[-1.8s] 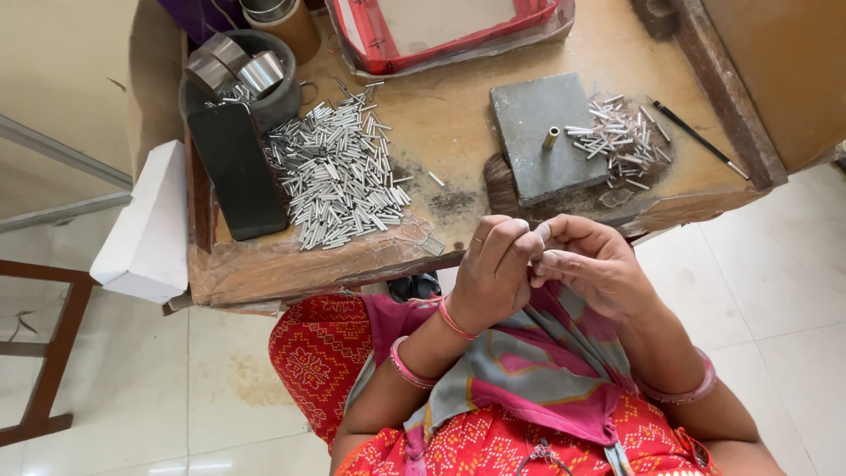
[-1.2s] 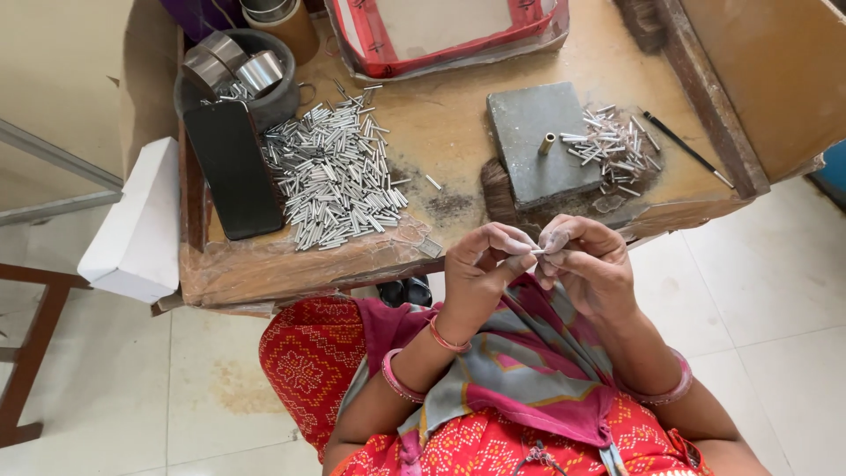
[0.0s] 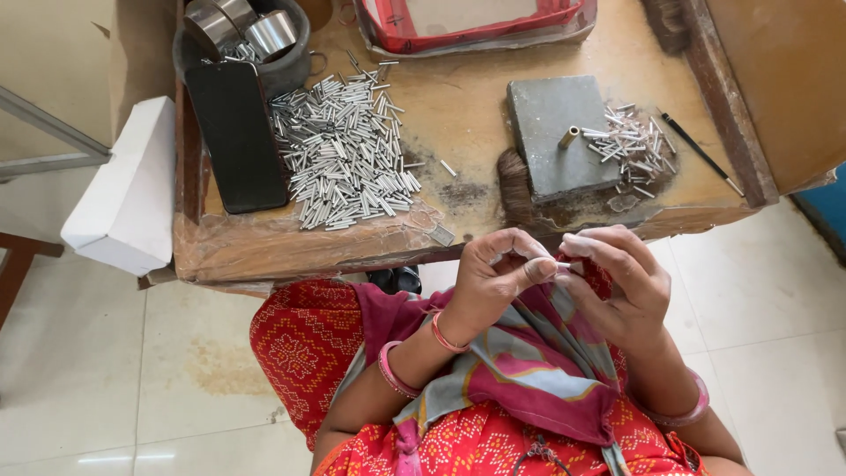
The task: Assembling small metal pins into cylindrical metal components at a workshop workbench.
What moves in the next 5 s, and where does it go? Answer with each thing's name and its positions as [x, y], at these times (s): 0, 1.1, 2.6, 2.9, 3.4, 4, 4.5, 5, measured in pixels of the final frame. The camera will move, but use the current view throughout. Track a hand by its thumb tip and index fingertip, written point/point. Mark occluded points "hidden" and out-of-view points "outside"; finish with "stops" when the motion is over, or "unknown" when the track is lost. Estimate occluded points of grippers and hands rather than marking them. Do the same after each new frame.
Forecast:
left hand: [548, 265]/[545, 262] [550, 268]/[545, 272] [566, 264]/[555, 266] [567, 266]/[558, 265] [576, 270]/[562, 270] [574, 278]/[561, 274] stops
right hand: [558, 272]/[573, 242] [569, 270]/[578, 258] [573, 269]/[571, 260] [576, 273]/[577, 262] [573, 280]/[575, 269] [574, 285]/[572, 274] stops

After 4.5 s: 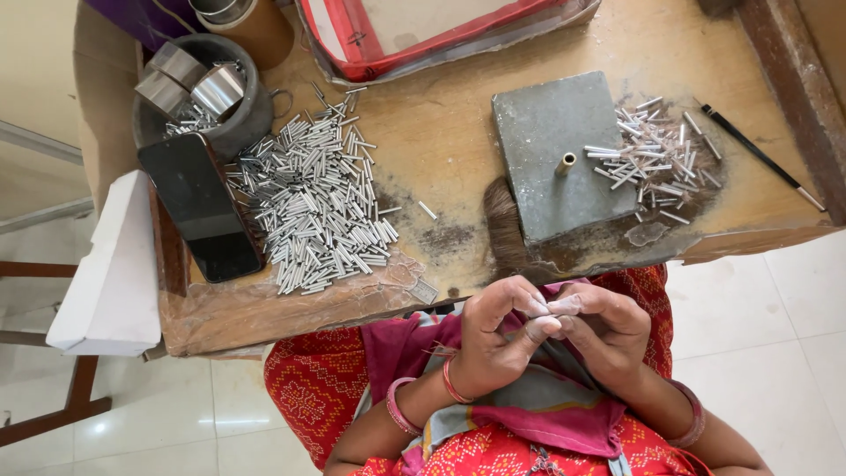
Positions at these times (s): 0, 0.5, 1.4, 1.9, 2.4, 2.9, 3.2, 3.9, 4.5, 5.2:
small silver metal tube: [550, 313] [552, 316] [551, 314] [546, 311] [533, 316] [516, 318] [519, 317] [531, 309] [541, 313] [541, 314]
left hand: [557, 321]/[539, 316] [559, 323]/[541, 316] [556, 321]/[538, 316] [547, 318]/[532, 316] [535, 321]/[520, 325] [515, 319]/[500, 325] [520, 322]/[507, 327] [531, 318]/[516, 326] [545, 322]/[527, 320] [547, 325]/[526, 327]
right hand: [564, 318]/[563, 305] [563, 320]/[565, 310] [564, 318]/[560, 309] [559, 317]/[556, 305] [541, 327]/[543, 317] [527, 335]/[526, 318] [537, 330]/[531, 320] [552, 318]/[553, 308] stops

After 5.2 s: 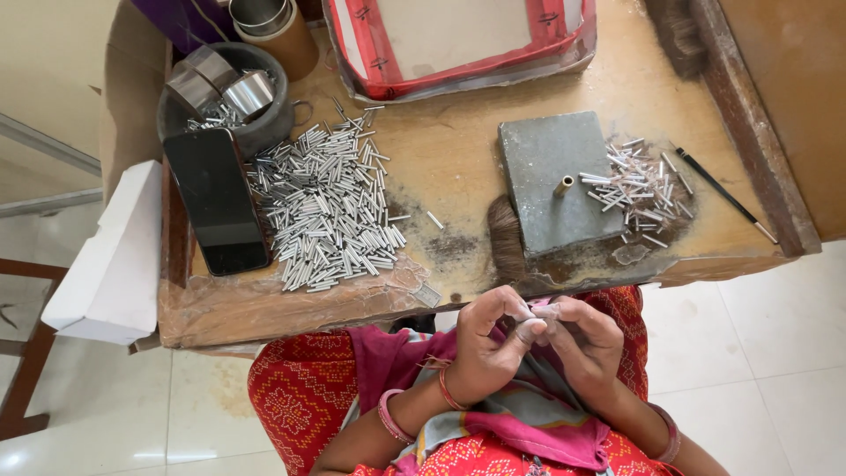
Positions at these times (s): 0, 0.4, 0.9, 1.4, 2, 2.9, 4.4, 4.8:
left hand: [542, 323]/[524, 324] [544, 322]/[527, 323] [546, 323]/[528, 320] [547, 320]/[528, 316] [550, 321]/[532, 317] [522, 303]/[513, 306] [346, 436]/[347, 425] [313, 446]/[312, 435]
right hand: [549, 323]/[542, 314] [549, 323]/[543, 316] [551, 323]/[546, 313] [547, 321]/[542, 313] [549, 323]/[543, 315] [541, 313]/[542, 294] [538, 316]/[534, 301] [532, 322]/[529, 308]

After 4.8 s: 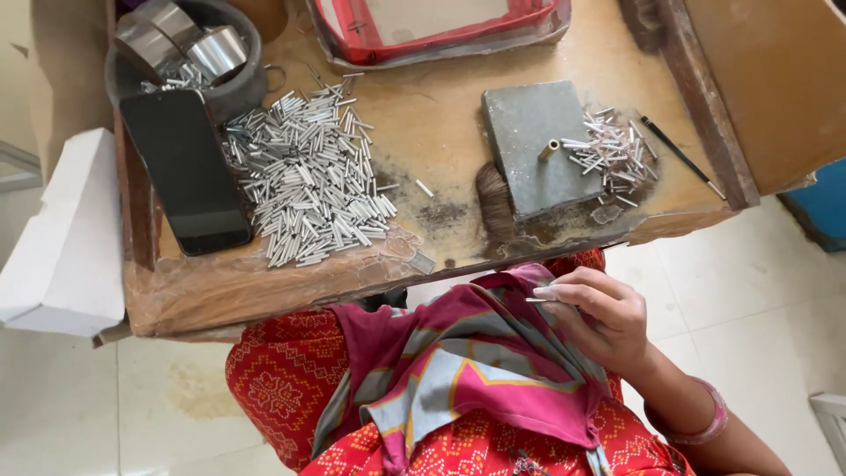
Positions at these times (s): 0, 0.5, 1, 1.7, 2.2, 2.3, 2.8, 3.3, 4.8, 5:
small silver metal tube: [538, 300] [552, 298] [649, 246] hidden hidden hidden hidden hidden hidden hidden
right hand: [547, 306]/[545, 292] [564, 304]/[563, 290] [675, 242]/[670, 239] [560, 248]/[562, 241] [583, 178]/[584, 176] [552, 190]/[552, 185] [501, 206]/[500, 195] [527, 208]/[529, 198] [536, 301]/[532, 287] [546, 296]/[556, 277]

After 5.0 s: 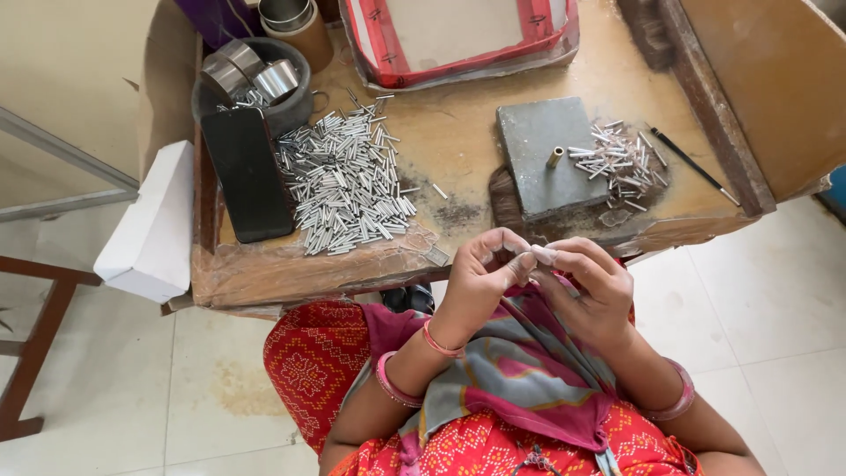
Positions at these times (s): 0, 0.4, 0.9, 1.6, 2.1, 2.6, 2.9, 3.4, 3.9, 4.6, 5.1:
small silver metal tube: [440, 190] hidden hidden hidden hidden [535, 272] [536, 274] [533, 267] [538, 268] [541, 268] [544, 273]
left hand: [531, 257]/[529, 258] [467, 222]/[482, 203] [442, 216]/[453, 200] [515, 260]/[522, 247] [523, 280]/[529, 267] [532, 278]/[516, 273] [533, 279]/[520, 273] [533, 276]/[521, 271] [536, 271]/[527, 270] [543, 272]/[534, 275] [544, 275]/[532, 271]
right hand: [537, 272]/[544, 253] [550, 241]/[550, 234] [552, 239]/[553, 232] [545, 247]/[536, 249] [552, 277]/[543, 263] [560, 274]/[557, 269] [556, 273]/[552, 270] [552, 272]/[550, 263] [555, 271]/[552, 257] [553, 272]/[554, 260] [556, 274]/[557, 263]

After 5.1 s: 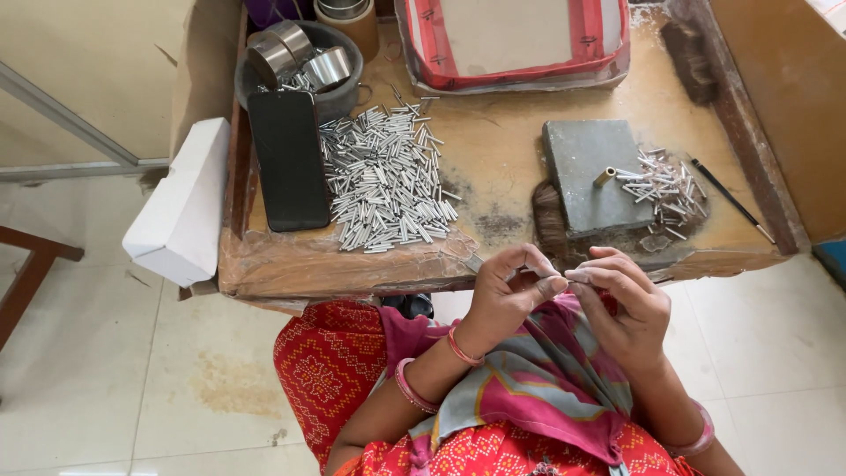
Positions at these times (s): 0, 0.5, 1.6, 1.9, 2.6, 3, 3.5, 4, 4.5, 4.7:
small silver metal tube: [567, 280] [571, 286] [570, 289] [573, 288] [580, 290] [584, 289] [580, 288] hidden hidden hidden
left hand: [561, 283]/[549, 279] [565, 280]/[550, 290] [568, 294]/[553, 292] [571, 291]/[558, 294] [582, 294]/[568, 295] [588, 293]/[572, 290] [578, 288]/[564, 294] [542, 271]/[533, 278] [553, 260]/[543, 198] [546, 240]/[532, 183]
right hand: [575, 283]/[579, 272] [579, 289]/[584, 285] [577, 296]/[585, 292] [575, 298]/[583, 293] [582, 297]/[588, 289] [586, 293]/[590, 284] [591, 291]/[593, 281] [556, 286]/[559, 270] [640, 199]/[652, 199] [630, 205]/[638, 203]

